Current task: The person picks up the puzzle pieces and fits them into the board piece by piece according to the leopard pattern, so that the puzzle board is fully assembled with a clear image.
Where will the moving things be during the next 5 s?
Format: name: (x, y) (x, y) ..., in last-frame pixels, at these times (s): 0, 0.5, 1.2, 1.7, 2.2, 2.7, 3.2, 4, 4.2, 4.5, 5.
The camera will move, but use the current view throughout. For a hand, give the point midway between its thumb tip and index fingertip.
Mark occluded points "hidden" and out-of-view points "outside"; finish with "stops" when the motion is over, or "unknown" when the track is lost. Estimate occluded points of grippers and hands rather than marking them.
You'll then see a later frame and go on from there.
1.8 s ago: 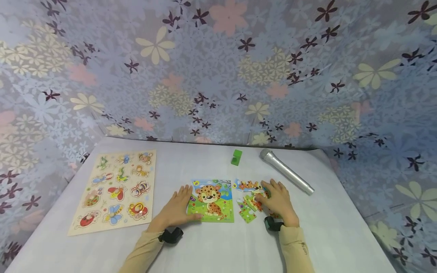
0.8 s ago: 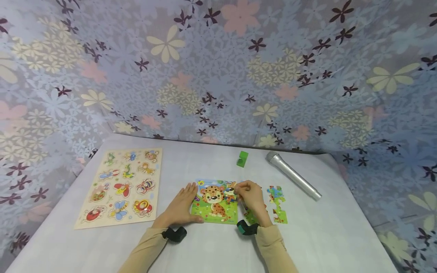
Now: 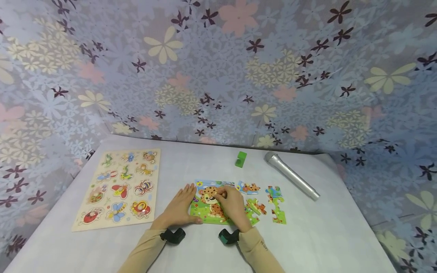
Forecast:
leopard forehead puzzle piece: (251, 188) (251, 188) (254, 188) (243, 187) (214, 210) stops
right hand: (221, 194) (228, 187) (259, 185) (251, 186) (222, 205) (217, 206) (217, 208) (219, 197) (221, 194) stops

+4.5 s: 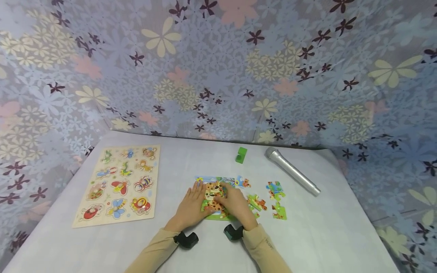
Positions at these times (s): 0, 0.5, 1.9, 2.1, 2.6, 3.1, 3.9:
sky corner puzzle piece with yellow logo: (242, 182) (242, 182) (242, 182) (242, 182) (243, 183) (247, 184) (204, 184)
right hand: (222, 189) (223, 192) (222, 195) (224, 193) (251, 184) (250, 181) (217, 179)

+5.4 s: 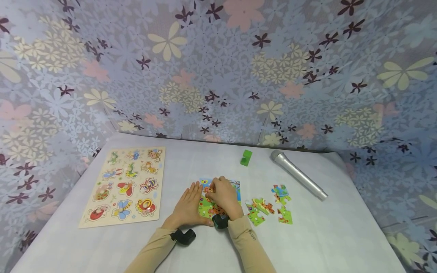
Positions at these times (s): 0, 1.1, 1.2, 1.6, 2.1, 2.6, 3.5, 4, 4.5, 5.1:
blue corner puzzle piece with branch: (279, 190) (279, 190) (279, 190) (273, 184) (237, 185) stops
green puzzle piece with leopard cheek: (258, 204) (258, 204) (258, 204) (258, 204) (258, 204) (258, 204) (258, 204) (258, 204) (258, 204) (251, 199)

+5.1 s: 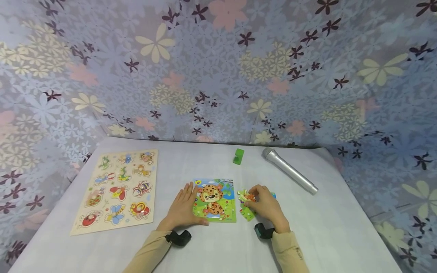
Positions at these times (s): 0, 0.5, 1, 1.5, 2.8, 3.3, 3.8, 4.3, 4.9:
leopard forehead puzzle piece: (214, 210) (214, 210) (214, 210) (214, 210) (213, 209) (213, 207) (211, 206) (215, 200) (223, 197)
green puzzle piece with leopard cheek: (244, 196) (234, 188) (240, 186) (247, 190) (251, 195) stops
right hand: (253, 196) (246, 183) (247, 184) (248, 187) (221, 213) (220, 206) (216, 207) (223, 201) (224, 199)

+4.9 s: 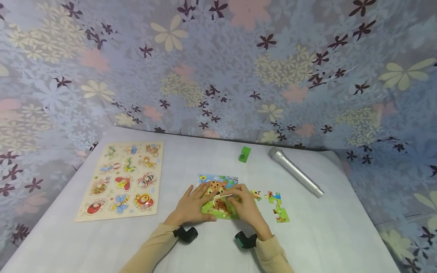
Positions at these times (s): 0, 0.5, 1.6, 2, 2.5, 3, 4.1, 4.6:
leopard forehead puzzle piece: (227, 195) (247, 189) (217, 183) stops
right hand: (229, 197) (252, 183) (224, 176) (221, 178) (231, 178) (231, 183) (229, 189) (223, 202)

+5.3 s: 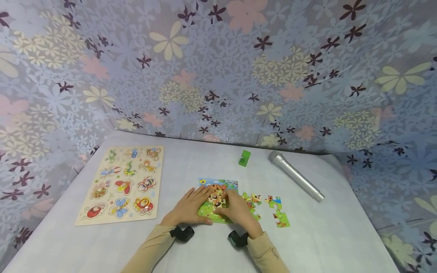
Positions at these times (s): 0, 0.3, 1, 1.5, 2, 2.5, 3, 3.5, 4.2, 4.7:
green puzzle piece with leopard cheek: (256, 199) (256, 199) (256, 199) (256, 199) (256, 198) (259, 192) (207, 195) stops
right hand: (224, 203) (224, 191) (222, 192) (230, 189) (259, 198) (267, 189) (216, 192) (215, 192) (222, 189) (250, 202)

